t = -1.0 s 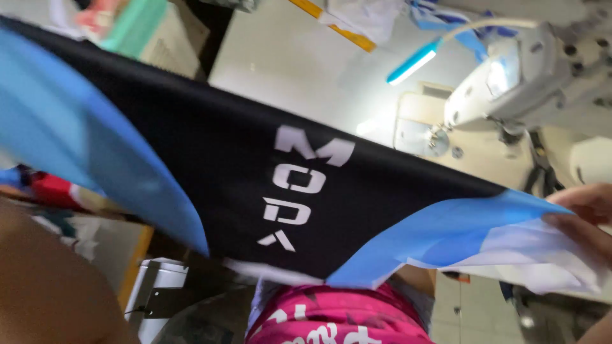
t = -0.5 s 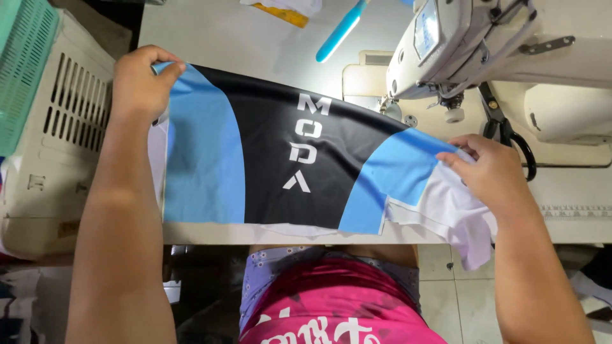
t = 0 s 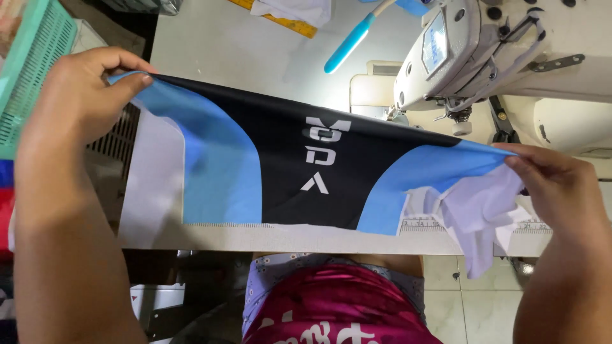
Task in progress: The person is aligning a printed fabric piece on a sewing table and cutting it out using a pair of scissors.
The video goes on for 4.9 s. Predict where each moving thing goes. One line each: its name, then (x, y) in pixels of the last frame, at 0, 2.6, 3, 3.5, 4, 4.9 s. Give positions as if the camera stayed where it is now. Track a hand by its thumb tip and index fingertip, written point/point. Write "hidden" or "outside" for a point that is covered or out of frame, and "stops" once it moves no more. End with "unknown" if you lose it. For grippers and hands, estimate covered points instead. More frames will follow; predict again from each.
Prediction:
black and blue MODA printed fabric: (318, 162) (268, 221) (286, 192) (285, 160) (266, 168) (233, 167)
left hand: (145, 78)/(150, 73) outside (174, 81)/(165, 93) (250, 99)/(240, 76) (220, 122)/(201, 89) (341, 301)/(317, 269)
right hand: (509, 160)/(503, 145) (551, 168)/(556, 158) (448, 169)/(450, 165) (408, 172)/(412, 146) (365, 185)/(380, 145) (462, 165)/(453, 156)

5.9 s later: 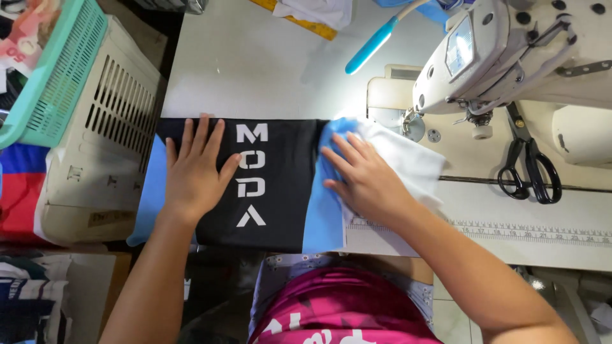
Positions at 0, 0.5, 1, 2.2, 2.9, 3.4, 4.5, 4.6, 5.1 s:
black and blue MODA printed fabric: (253, 183) (252, 136) (258, 133) (254, 135) (251, 131) (245, 128) (248, 125) stops
left hand: (240, 154)/(222, 124) (232, 105)/(206, 84) (274, 108)/(254, 75) (164, 97)/(175, 65) (134, 87)/(137, 92) (130, 106)/(126, 98) (147, 113)/(158, 73) (147, 116)/(159, 79) (145, 89)/(143, 88)
right hand: (326, 181)/(324, 150) (355, 92)/(352, 86) (411, 163)/(403, 154) (317, 84)/(312, 58) (327, 60)/(330, 57) stops

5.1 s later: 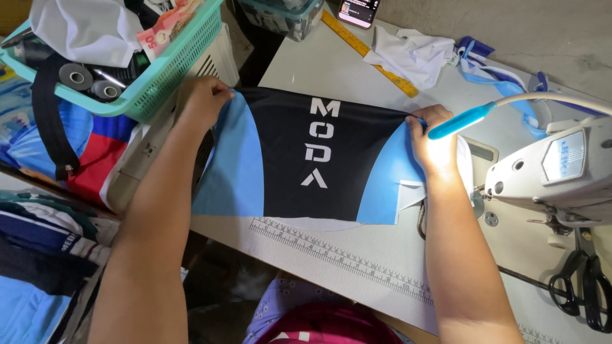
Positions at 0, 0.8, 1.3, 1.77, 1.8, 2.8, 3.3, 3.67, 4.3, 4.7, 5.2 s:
black and blue MODA printed fabric: (316, 155) (316, 145) (319, 145) (325, 149) (328, 151) (328, 152) (325, 151) (320, 149) (325, 153) (319, 152) (324, 155)
black tailor scissors: (585, 263) (585, 263) (585, 263) (585, 263) (585, 263) (591, 258) (593, 265) (589, 261) (595, 274) outside (400, 321)
left hand: (231, 93)/(229, 92) (231, 70)/(218, 77) (303, 92)/(298, 77) (332, 132)/(313, 96) (335, 134)/(318, 97) (374, 238)/(378, 218) (370, 228)/(375, 214) (366, 224)/(371, 212) (370, 226)/(375, 212) (362, 218)/(362, 218) (374, 213)/(369, 216)
right hand: (408, 116)/(411, 116) (414, 114)/(414, 115) (413, 112)/(418, 97) (393, 145)/(395, 122) (395, 159)/(393, 137) (580, 286)/(594, 298) (577, 289)/(600, 300) (576, 289)/(594, 297) (568, 312)/(598, 314) outside outside

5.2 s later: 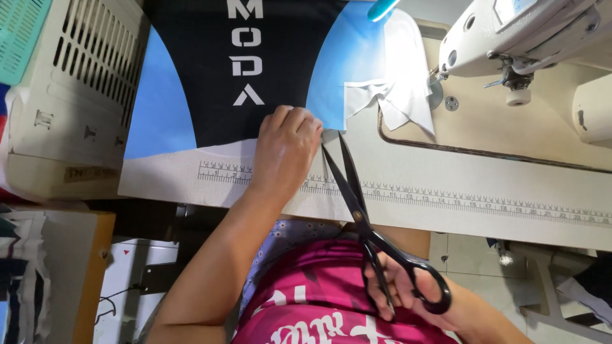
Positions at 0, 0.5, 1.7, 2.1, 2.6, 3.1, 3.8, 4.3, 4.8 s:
black tailor scissors: (365, 227) (342, 180) (344, 183) (346, 169) (340, 155) (338, 159) (337, 133) (340, 126) (342, 124)
right hand: (423, 275)/(369, 280) (368, 212)/(329, 226) (348, 212)/(338, 233) (362, 196)/(339, 218) (354, 178)/(333, 203) (344, 186)/(335, 207) (350, 151)/(331, 180) (349, 144)/(331, 174) (352, 143)/(336, 172)

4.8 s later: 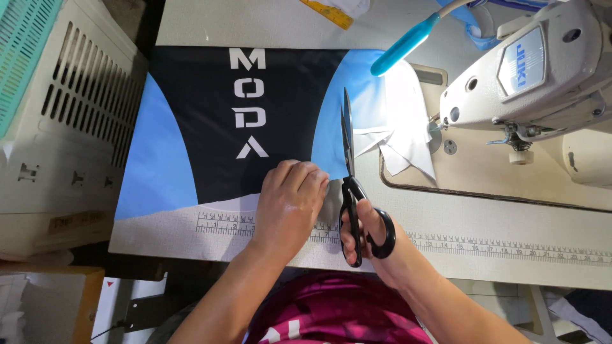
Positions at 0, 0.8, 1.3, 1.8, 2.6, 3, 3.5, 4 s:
black tailor scissors: (350, 178) (349, 157) (347, 135) (347, 126) (345, 113) (368, 145) (475, 288) (545, 279)
blue and white fabric offcut: hidden hidden hidden hidden hidden (387, 115) (401, 120) (473, 229)
left hand: (325, 179)/(326, 177) (330, 177)/(323, 176) (329, 178)/(322, 179) (330, 176)/(322, 177) (330, 176)/(319, 179) (327, 177)/(320, 178) (381, 169)/(387, 143) (516, 281)/(497, 253)
right hand: (361, 200)/(342, 223) (355, 169)/(339, 195) (360, 148)/(343, 188) (351, 137)/(343, 178) (355, 120)/(344, 152) (383, 159)/(368, 194) outside/(483, 341) (531, 314)/(536, 309)

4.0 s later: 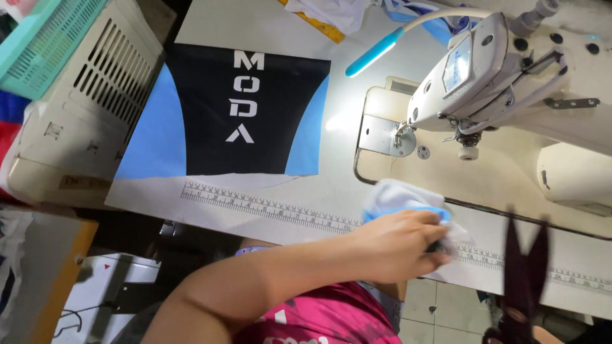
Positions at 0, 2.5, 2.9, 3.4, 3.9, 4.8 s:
black and blue MODA printed fabric: (231, 113) (272, 99) (281, 103) (288, 104) (284, 104) (281, 107)
black tailor scissors: (521, 301) (306, 268) (300, 249) (414, 233) (438, 220) (486, 193)
blue and white fabric offcut: (413, 208) (505, 184) stops
left hand: (449, 260)/(443, 241) (160, 133)/(162, 123) (185, 62)/(188, 45) (206, 47)/(207, 29) (202, 48)/(203, 29) (200, 46)/(199, 38)
right hand: (504, 337)/(511, 332) (344, 301)/(321, 287) (331, 286)/(317, 285) (427, 282)/(438, 251) unknown

